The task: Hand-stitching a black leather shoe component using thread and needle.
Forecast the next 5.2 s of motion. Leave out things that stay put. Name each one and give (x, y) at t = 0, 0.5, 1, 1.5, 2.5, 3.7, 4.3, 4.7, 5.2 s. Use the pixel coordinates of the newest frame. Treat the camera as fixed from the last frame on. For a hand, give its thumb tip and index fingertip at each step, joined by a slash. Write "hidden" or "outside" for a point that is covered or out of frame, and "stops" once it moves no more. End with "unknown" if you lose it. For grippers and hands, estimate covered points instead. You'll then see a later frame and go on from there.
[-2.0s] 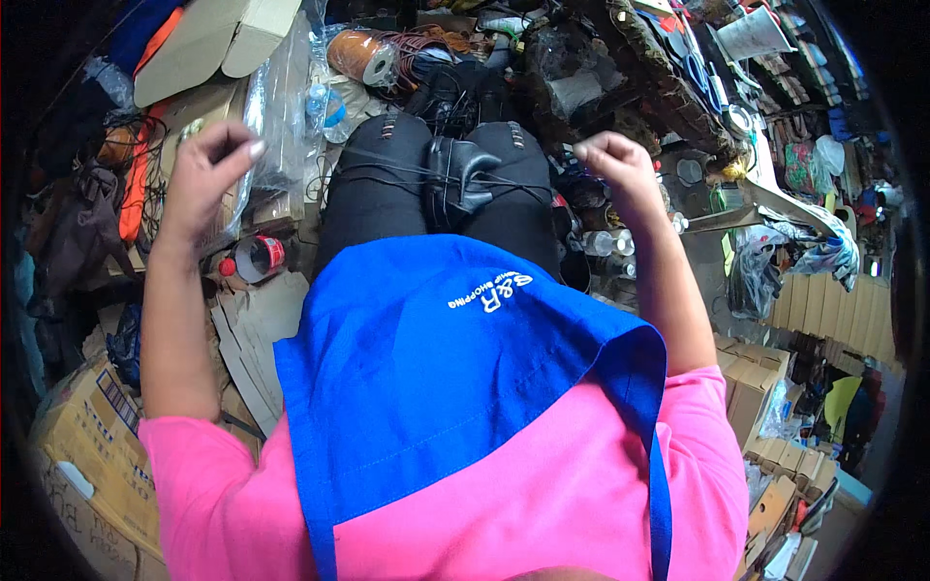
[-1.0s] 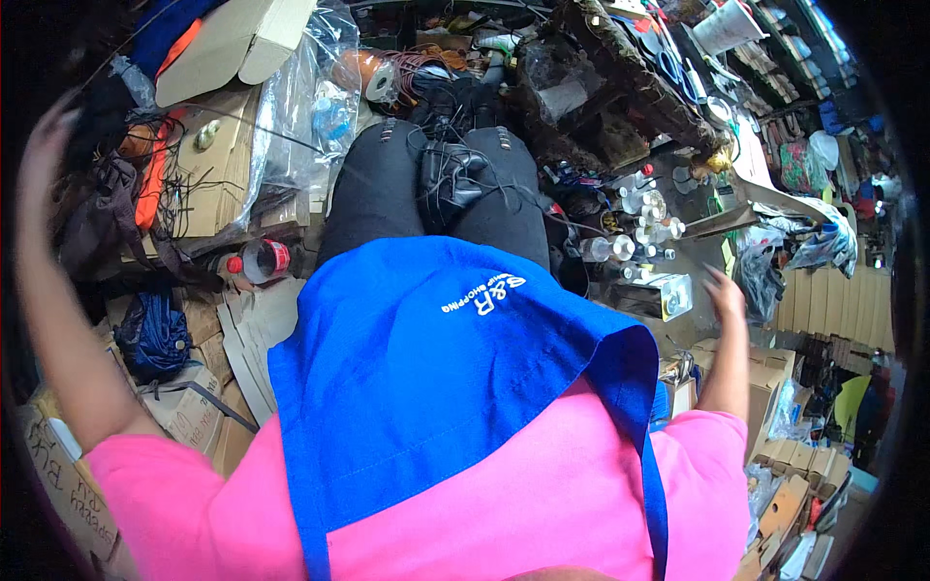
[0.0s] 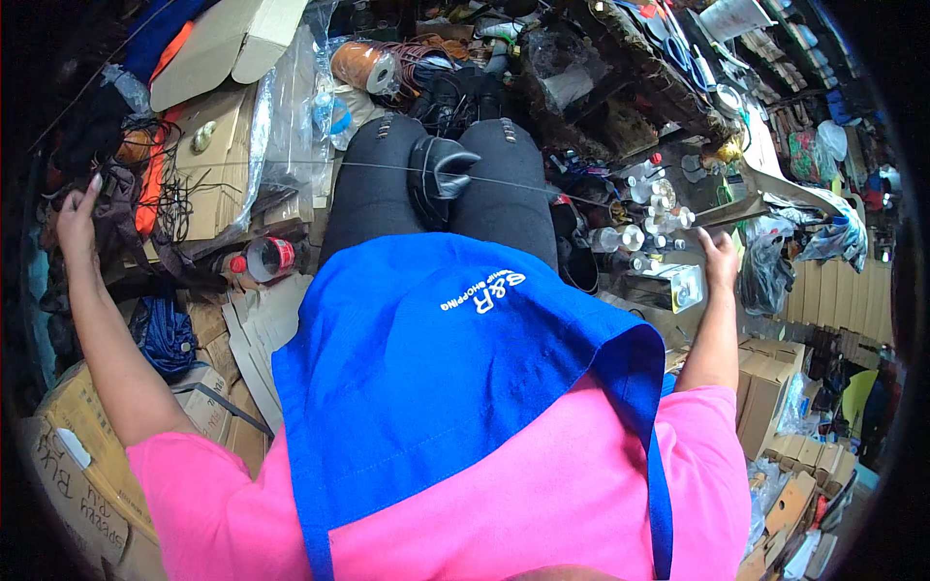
black leather shoe component: (440, 174) (440, 174) (463, 170) (470, 166) (468, 166) (465, 173) stops
black stitching thread: (477, 179) (487, 190) (487, 190) (443, 178) (443, 178) (438, 186) (434, 188) (431, 187) (443, 189)
steel sewing needle: hidden hidden hidden (495, 161) (490, 168) (481, 174) (467, 169) stops
left hand: (95, 177)/(85, 205) (92, 164)/(86, 152) (434, 168)/(456, 131) (450, 161)/(458, 135) (453, 163)/(462, 133) (445, 165)/(457, 135) (449, 161)/(454, 134) (406, 156)/(427, 139) (426, 175)/(435, 163)
right hand: (699, 231)/(708, 248) (711, 210)/(707, 218) (494, 156)/(500, 130) (507, 170)/(506, 163) (502, 172)/(504, 167) (492, 180)/(489, 171) (485, 180)/(485, 172) (494, 185)/(489, 171) (495, 181)/(483, 171)

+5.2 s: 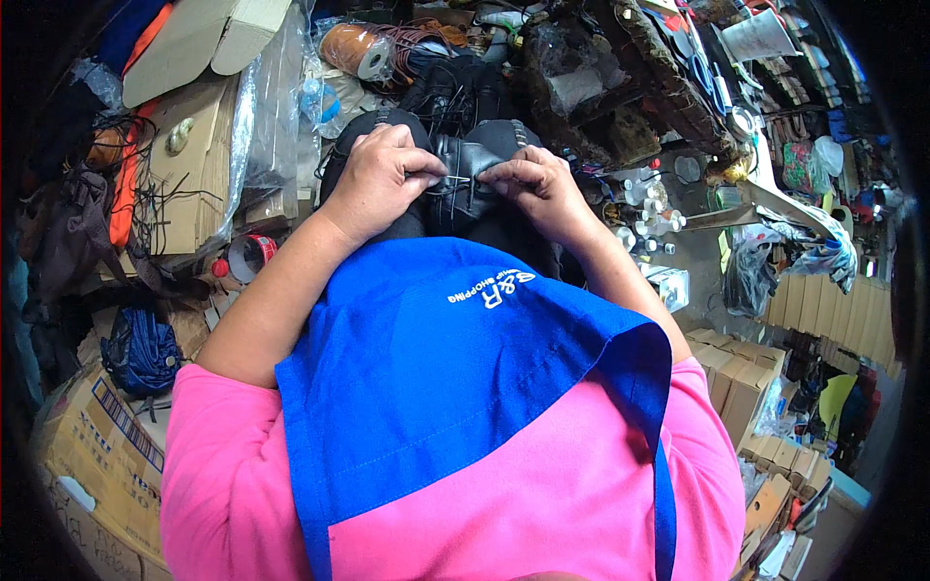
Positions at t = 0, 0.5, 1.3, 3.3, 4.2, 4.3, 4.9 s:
black leather shoe component: (462, 177) (465, 178) (459, 178) (494, 208) stops
black stitching thread: (440, 192) (449, 197) (448, 201) (501, 201) (509, 193) (504, 199) (502, 207)
right hand: (499, 191)/(487, 179) (496, 190)/(484, 175) (468, 177)/(475, 169) (719, 307)/(727, 288) (697, 250)/(697, 267) (689, 271)/(690, 288) (679, 268)/(681, 285)

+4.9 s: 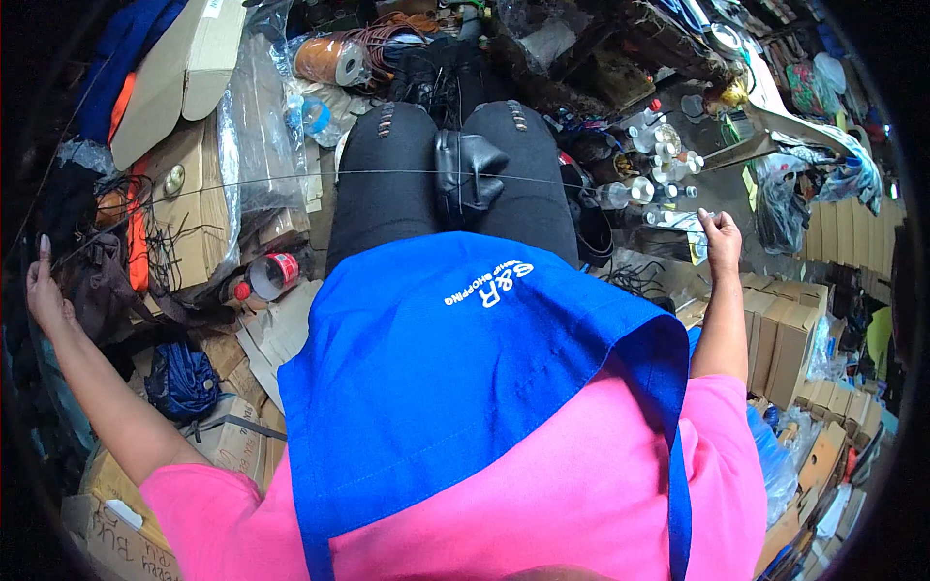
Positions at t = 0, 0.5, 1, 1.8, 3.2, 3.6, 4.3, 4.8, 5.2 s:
black stitching thread: (487, 176) (496, 191) (496, 191) (456, 181) (507, 180) (488, 184) (483, 190) (461, 199) (458, 189)
steel sewing needle: hidden hidden hidden hidden hidden (497, 176) (495, 172) (465, 174) (474, 176)
left hand: (43, 248)/(45, 260) (360, 139)/(374, 96) (464, 174)/(474, 133) (289, 155)/(279, 154) (431, 153)/(450, 104) (454, 165)/(469, 125) (460, 162)/(467, 128) (457, 162)/(464, 127) (408, 178)/(427, 160)
right hand: (701, 209)/(707, 227) (527, 157)/(511, 123) (528, 179)/(537, 146) (525, 193)/(531, 174) (555, 186)/(541, 161) (518, 192)/(516, 181) (516, 180)/(503, 168) (492, 184)/(494, 169) (516, 187)/(492, 175)

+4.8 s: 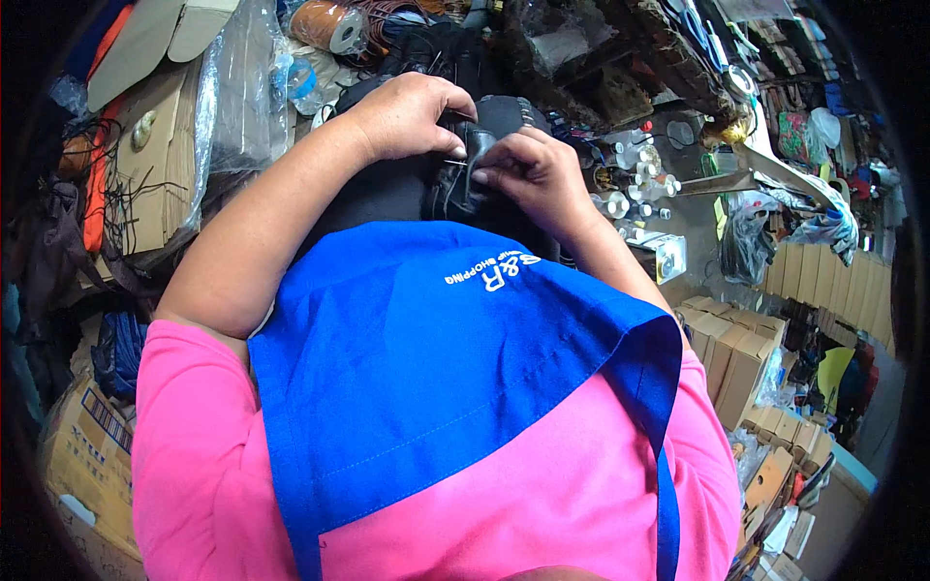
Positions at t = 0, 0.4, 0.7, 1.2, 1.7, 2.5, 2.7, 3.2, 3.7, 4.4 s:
black stitching thread: (450, 189) (449, 179) (450, 184) (450, 183) (451, 186) (450, 187) (450, 187) (449, 190) (446, 190) (436, 157)
steel sewing needle: (459, 164) (467, 167) (470, 167) (469, 167) (470, 167) (472, 168) (472, 166) (454, 166) (460, 168) (392, 164)
steel sewing needle: hidden (442, 155) (453, 165) (450, 163) (454, 165) (457, 167) (460, 165) (478, 169) (476, 168) (502, 172)
left hand: (451, 150)/(465, 115) (400, 158)/(424, 142) (416, 164)/(438, 156) (407, 161)/(435, 154) (403, 163)/(435, 156) (414, 173)/(442, 164) (424, 172)/(445, 161) (438, 178)/(441, 161) (439, 154)/(437, 147) (341, 164)/(352, 162)
right hand: (486, 179)/(491, 164) (509, 186)/(487, 169) (517, 179)/(487, 166) (521, 179)/(489, 165) (514, 177)/(489, 163) (506, 176)/(488, 164) (503, 179)/(487, 161) (487, 181)/(488, 159) (486, 173)/(500, 166) (531, 180)/(526, 174)

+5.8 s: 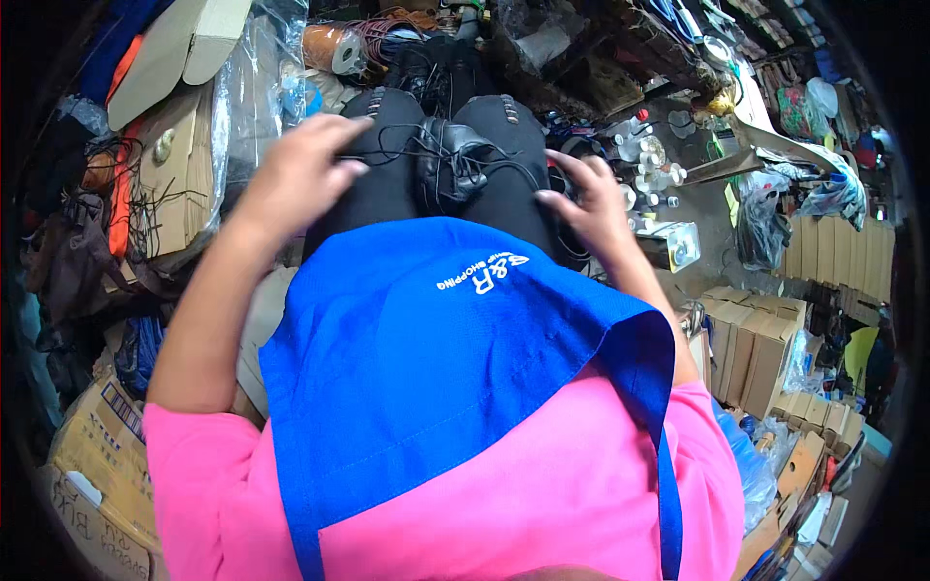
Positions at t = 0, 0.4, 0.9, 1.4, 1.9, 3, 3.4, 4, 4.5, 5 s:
black stitching thread: (472, 160) (477, 158) (475, 163) (485, 172) (501, 182) (421, 166) (418, 166) (418, 169) (407, 178) (449, 169)
steel sewing needle: hidden hidden hidden hidden hidden (496, 153) (493, 156) (486, 156) (464, 156) (464, 157)
left hand: (342, 172)/(360, 132) (196, 145)/(173, 154) (96, 182)/(82, 208) (132, 125)/(130, 105) (439, 148)/(466, 119) (451, 148)/(471, 124) (450, 148)/(471, 123) (451, 149)/(469, 124) (414, 128)/(446, 105) (410, 151)/(431, 142)
right hand: (560, 204)/(565, 172) (626, 182)/(636, 186) (709, 230)/(718, 245) (703, 229)/(701, 217) (661, 202)/(656, 178) (518, 169)/(514, 156) (515, 168)/(506, 156) (503, 165)/(496, 150) (489, 173)/(485, 160) (500, 165)/(482, 153)

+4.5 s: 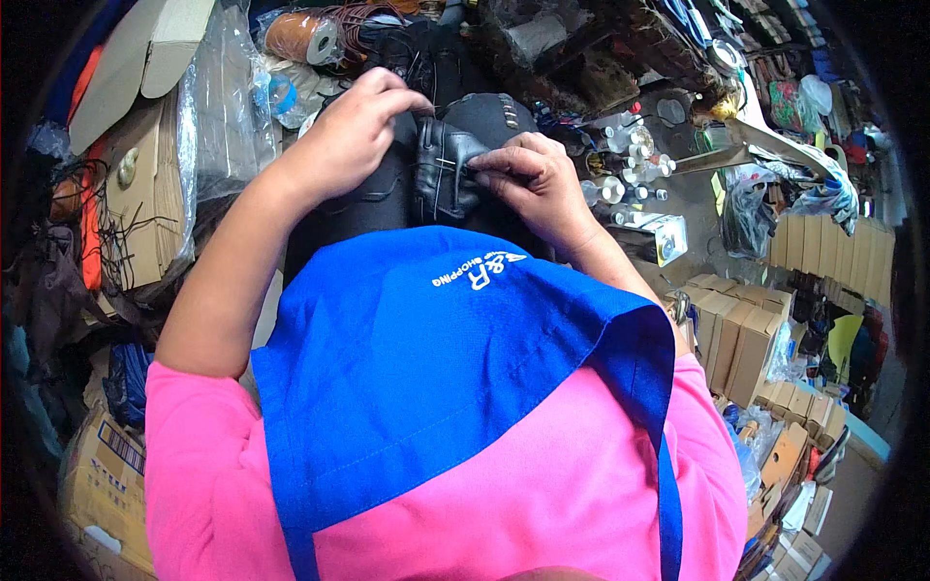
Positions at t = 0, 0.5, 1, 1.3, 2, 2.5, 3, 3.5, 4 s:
black stitching thread: (392, 187) (438, 177) (436, 180) (436, 181) (492, 164) (486, 169) (505, 155) (473, 153) (471, 130)
steel sewing needle: (455, 164) (455, 164) (456, 162) (444, 161) (437, 160) stops
steel sewing needle: hidden (438, 161) (441, 161) (474, 162) (474, 158) (478, 160) (472, 159) (470, 162) (478, 160)
left hand: (400, 135)/(436, 109) (397, 162)/(420, 152) (402, 161)/(425, 155) (414, 166)/(435, 157) (420, 168)/(427, 151) (419, 168)/(427, 150) (416, 168)/(428, 150) stops
right hand: (482, 183)/(478, 169) (494, 173)/(475, 161) (489, 175)/(472, 160) (487, 175)/(473, 150) (511, 150)/(509, 146) (499, 181)/(496, 167) (549, 168)/(549, 146) (489, 169)/(489, 154) (491, 123)/(487, 108)

